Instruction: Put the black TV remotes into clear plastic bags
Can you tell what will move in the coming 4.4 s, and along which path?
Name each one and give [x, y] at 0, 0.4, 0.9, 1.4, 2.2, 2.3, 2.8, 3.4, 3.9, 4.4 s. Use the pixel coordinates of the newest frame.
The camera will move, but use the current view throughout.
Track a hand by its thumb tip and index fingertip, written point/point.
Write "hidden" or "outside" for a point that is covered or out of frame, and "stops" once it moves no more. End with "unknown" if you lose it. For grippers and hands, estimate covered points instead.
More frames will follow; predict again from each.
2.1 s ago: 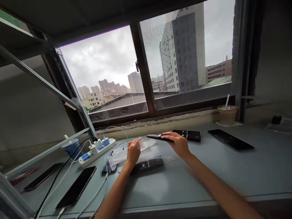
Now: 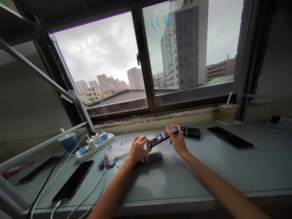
black TV remote: [161, 138] [156, 140] [152, 143] [148, 144] [149, 146] [149, 145] [149, 140] [148, 139] [145, 142] [145, 144]
clear plastic bag: [131, 152] [131, 149] [132, 149] [132, 148] [135, 147] [133, 147] [137, 145] [139, 143] [142, 142] [145, 143]
left hand: [149, 147]/[150, 143] [147, 145]/[147, 142] [149, 145]/[149, 142] [146, 144]/[148, 141] [149, 144]/[152, 141] [149, 145]/[152, 140] [145, 144]/[144, 141] [148, 144]/[145, 140] [148, 145]/[146, 140] [150, 147]/[149, 141]
right hand: [168, 128]/[171, 129] [162, 134]/[164, 132] [156, 143]/[155, 139] [156, 139]/[151, 139] [153, 143]/[150, 146] [154, 143]/[150, 146] [161, 132]/[154, 133] [162, 129]/[159, 135] [157, 136]/[156, 133] [156, 138]/[157, 135]

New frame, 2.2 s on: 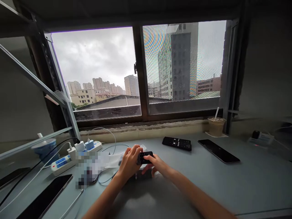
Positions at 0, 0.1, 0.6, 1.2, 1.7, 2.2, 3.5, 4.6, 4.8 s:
black TV remote: [140, 158] [139, 158] [140, 152] [139, 150] [135, 154] [135, 156] [134, 156] stops
clear plastic bag: [123, 159] [122, 159] [126, 157] [129, 154] [132, 154] [135, 155] [138, 156] stops
left hand: [139, 157]/[143, 153] [139, 157]/[143, 152] [135, 156]/[135, 153] [138, 156]/[135, 152] [138, 157]/[137, 151] [140, 159]/[140, 152] [141, 162]/[144, 151] [145, 162]/[147, 147] [146, 161]/[148, 146]
right hand: [144, 156]/[140, 159] [144, 155]/[140, 158] [153, 144]/[146, 144] [154, 141]/[150, 147] [148, 148]/[147, 144] [147, 150]/[148, 146] [145, 156]/[146, 153] [144, 157]/[144, 153] [144, 154]/[145, 151]

